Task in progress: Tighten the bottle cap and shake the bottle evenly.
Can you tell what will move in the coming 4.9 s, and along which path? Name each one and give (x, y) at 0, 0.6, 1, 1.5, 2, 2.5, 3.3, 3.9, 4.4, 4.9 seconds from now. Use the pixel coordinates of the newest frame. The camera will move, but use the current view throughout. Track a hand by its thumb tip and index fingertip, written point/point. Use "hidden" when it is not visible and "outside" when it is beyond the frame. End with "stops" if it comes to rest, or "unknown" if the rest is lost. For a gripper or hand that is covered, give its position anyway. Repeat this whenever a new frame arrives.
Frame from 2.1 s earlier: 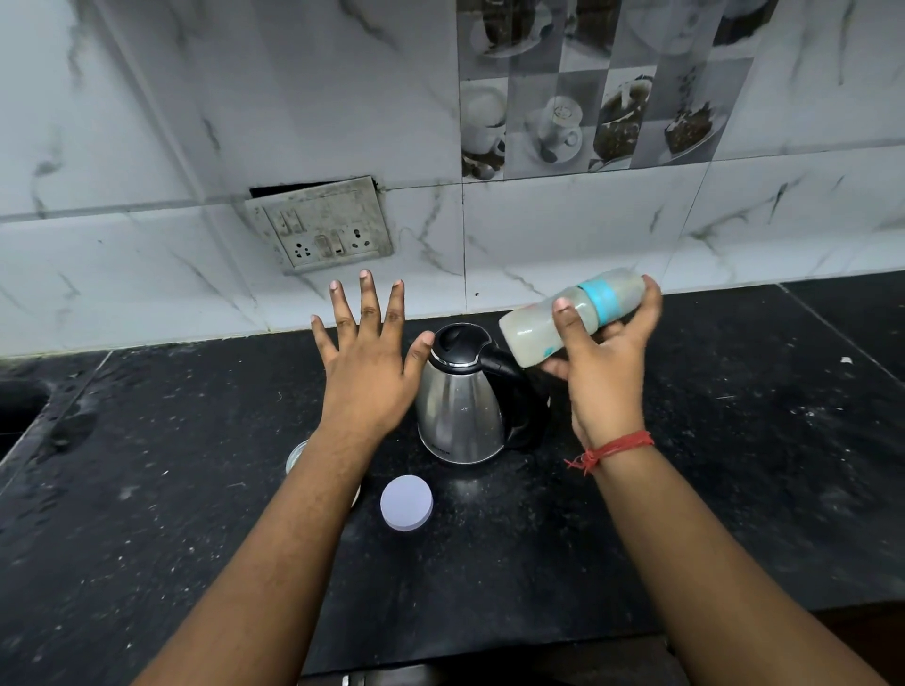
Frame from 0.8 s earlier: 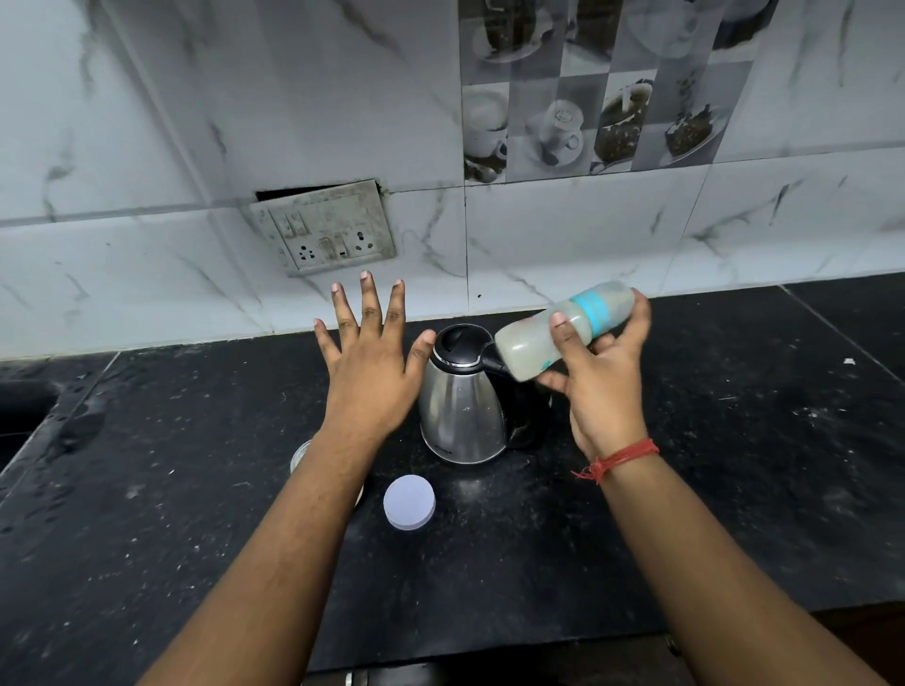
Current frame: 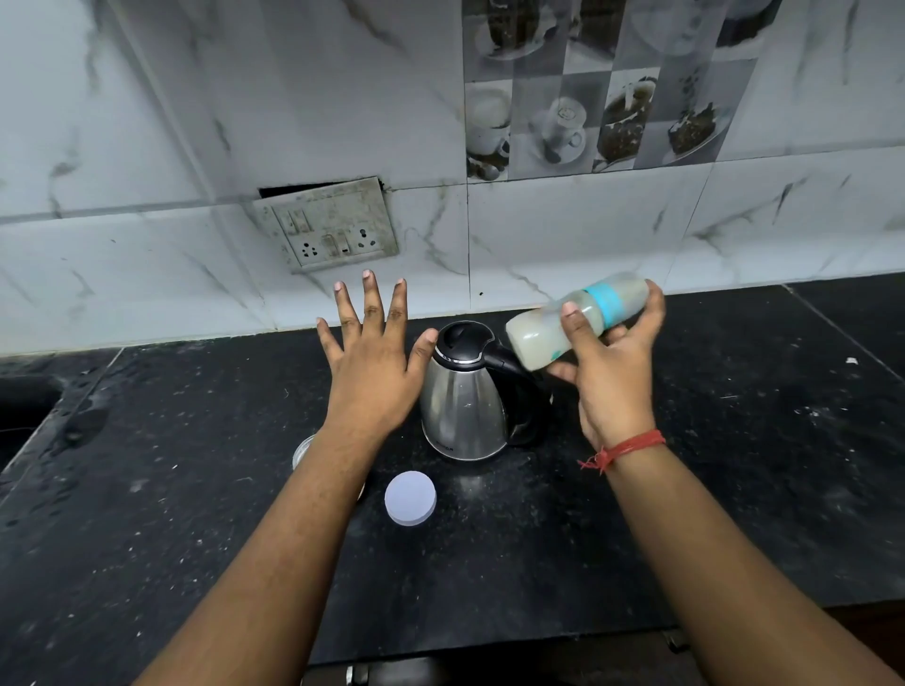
baby bottle with blue collar: (575, 320) (518, 367) (519, 365) (525, 348) (555, 323) (575, 314) (559, 332) (554, 334) (540, 338) (538, 342)
right hand: (561, 312)/(627, 282) (505, 365)/(552, 301) (508, 367)/(554, 299) (514, 344)/(566, 289) (541, 319)/(613, 274) (559, 308)/(640, 271) (549, 326)/(613, 285) (542, 328)/(605, 279) (532, 334)/(589, 277) (528, 343)/(581, 285)

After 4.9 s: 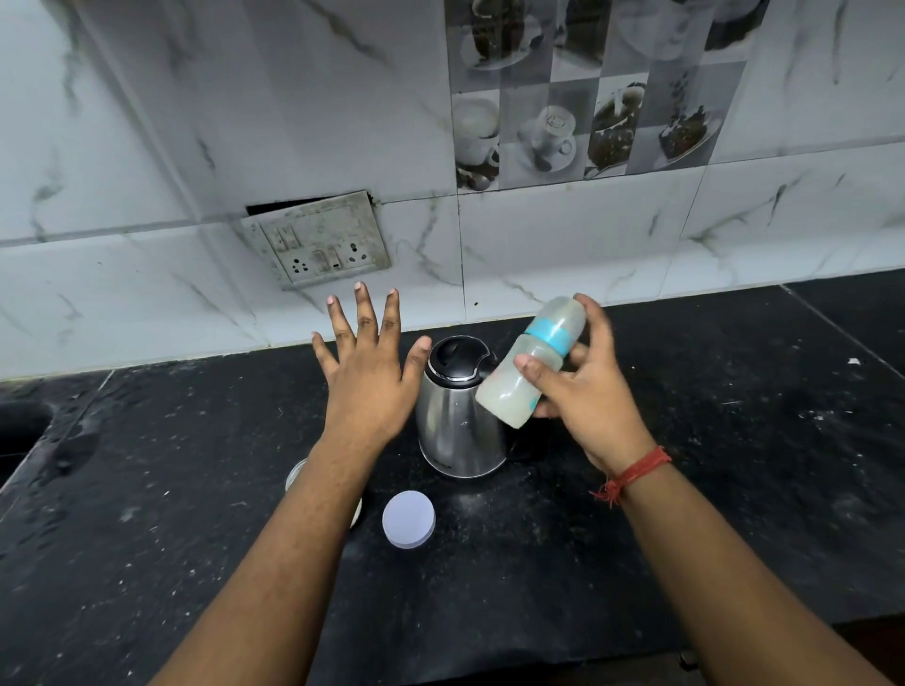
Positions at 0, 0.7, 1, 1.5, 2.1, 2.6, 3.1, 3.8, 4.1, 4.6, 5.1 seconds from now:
baby bottle with blue collar: (533, 359) (546, 345) (574, 323) (571, 326) (530, 346) (543, 333) (550, 327) (535, 343) (506, 373) (523, 357) (552, 330)
left hand: (426, 339)/(390, 291) (421, 333)/(386, 286) (417, 332)/(382, 286) (418, 333)/(381, 288) (422, 333)/(387, 288) (422, 329)/(386, 284) (419, 324)/(384, 279) (420, 327)/(384, 280) (421, 327)/(386, 281) (419, 326)/(384, 280) (415, 321)/(380, 278)
right hand: (524, 361)/(576, 299) (538, 336)/(598, 289) (564, 313)/(634, 285) (553, 323)/(622, 280) (523, 351)/(566, 283) (534, 331)/(592, 279) (536, 331)/(598, 278) (526, 345)/(577, 284) (497, 375)/(538, 301) (515, 355)/(560, 297) (545, 325)/(604, 284)

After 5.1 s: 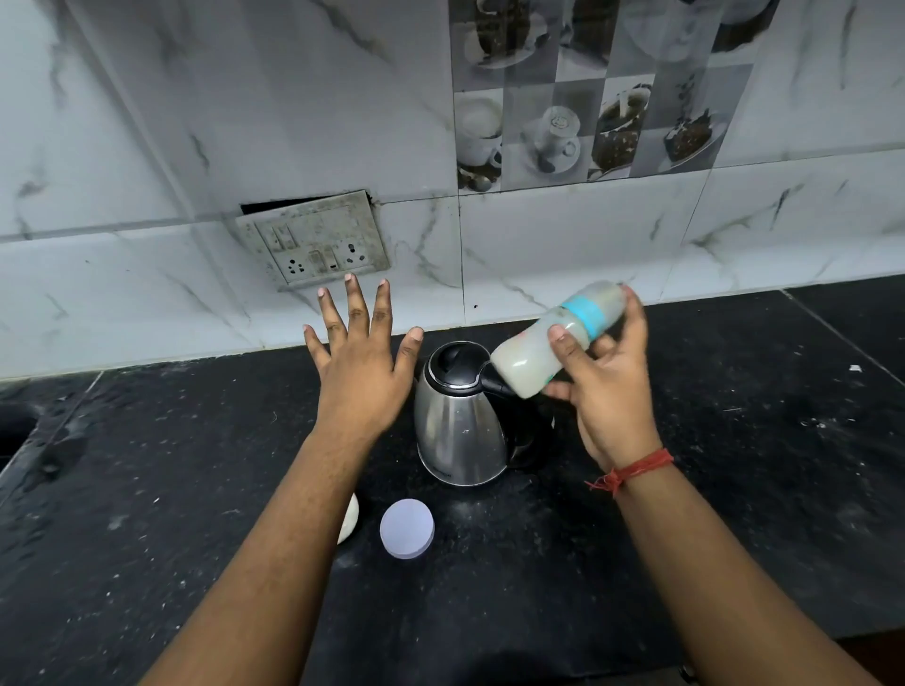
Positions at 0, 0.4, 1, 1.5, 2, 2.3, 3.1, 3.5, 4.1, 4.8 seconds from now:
baby bottle with blue collar: (559, 338) (560, 335) (573, 338) (540, 362) (527, 374) (582, 339) (599, 339) (615, 343) (559, 379) (541, 424)
left hand: (417, 328)/(381, 282) (423, 331)/(386, 284) (421, 335)/(384, 286) (422, 334)/(385, 286) (426, 334)/(388, 286) (424, 338)/(387, 290) (419, 344)/(380, 294) (421, 350)/(382, 296) (428, 357)/(387, 300) (456, 412)/(415, 350)
right hand: (552, 333)/(612, 291) (553, 329)/(618, 286) (555, 334)/(625, 292) (532, 358)/(589, 296) (517, 376)/(567, 305) (567, 335)/(635, 289) (584, 330)/(659, 293) (595, 335)/(672, 297) (545, 379)/(605, 313) (511, 444)/(586, 347)

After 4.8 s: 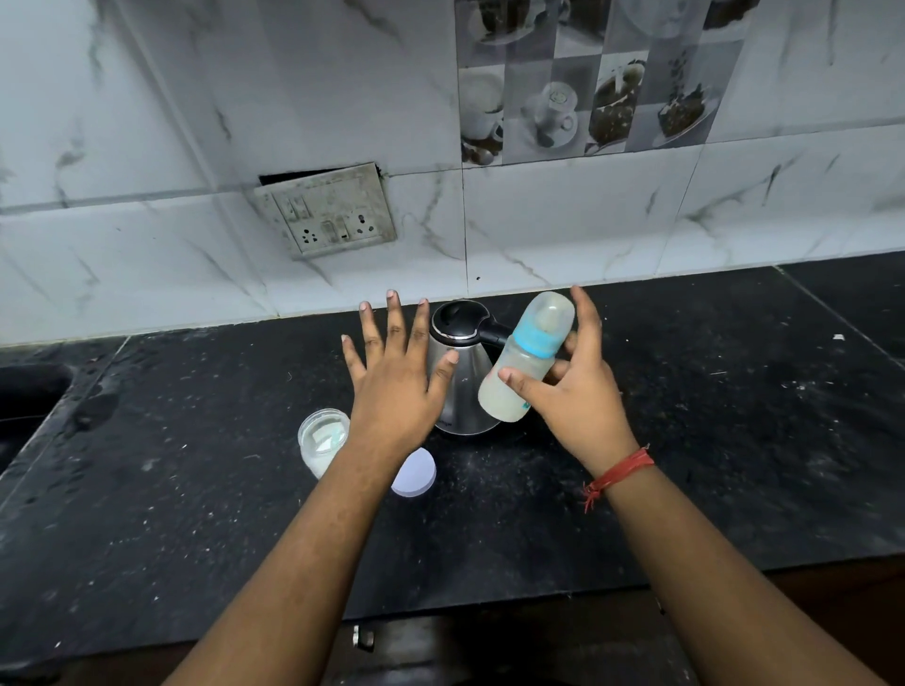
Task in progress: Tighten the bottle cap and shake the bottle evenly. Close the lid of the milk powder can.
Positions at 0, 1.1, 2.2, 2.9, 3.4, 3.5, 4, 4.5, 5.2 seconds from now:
baby bottle with blue collar: (527, 355) (494, 455) (446, 448) stops
round lavender lid: (413, 472) hidden (398, 470) (375, 410) (329, 433) (332, 435) (339, 412) (357, 404) (361, 394)
clear jar of milk powder: (327, 444) (327, 444) (327, 444) (321, 444) (314, 455) (314, 455) (324, 439) (335, 436) (345, 431)
left hand: (454, 349)/(419, 298) (462, 461)/(441, 411) (334, 430)/(301, 386) (343, 474)/(295, 414) (349, 470)/(324, 425) (350, 469)/(325, 425) (352, 454)/(332, 412) (359, 448)/(344, 400) (370, 440)/(357, 392)
right hand: (502, 376)/(570, 292) (480, 480)/(499, 434) (380, 468)/(387, 431) (350, 423)/(367, 394) (312, 453)/(308, 413) (318, 456)/(308, 417) (306, 419)/(341, 398) (349, 427)/(334, 381) (331, 398)/(360, 387)

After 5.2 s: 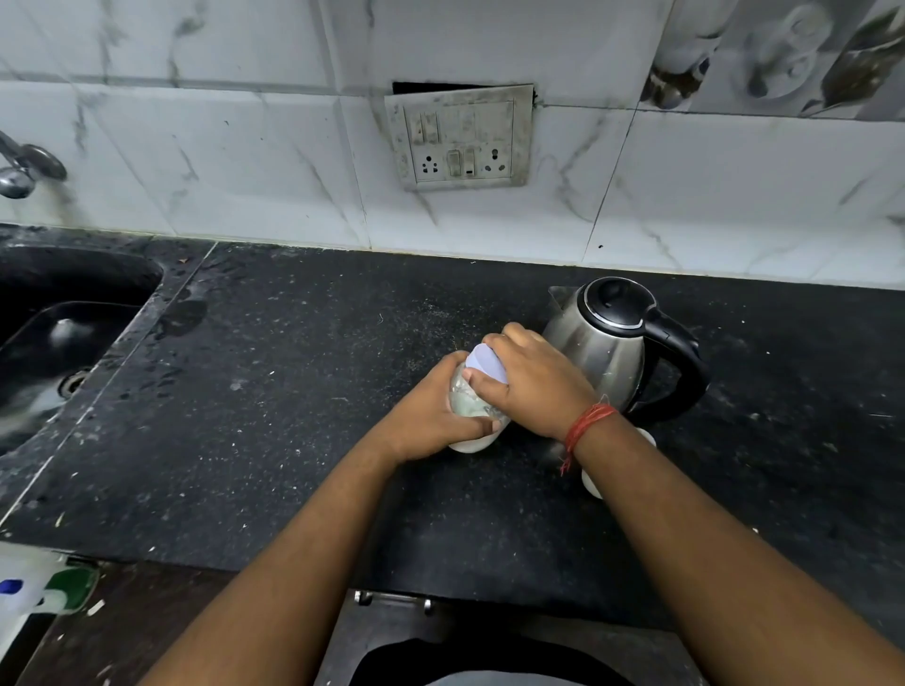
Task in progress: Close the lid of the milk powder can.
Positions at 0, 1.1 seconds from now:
round lavender lid: (486, 366) (448, 396)
clear jar of milk powder: (475, 410) (442, 422)
left hand: (494, 423)/(482, 363) (470, 442)/(441, 381)
right hand: (468, 371)/(485, 359) (432, 420)/(444, 362)

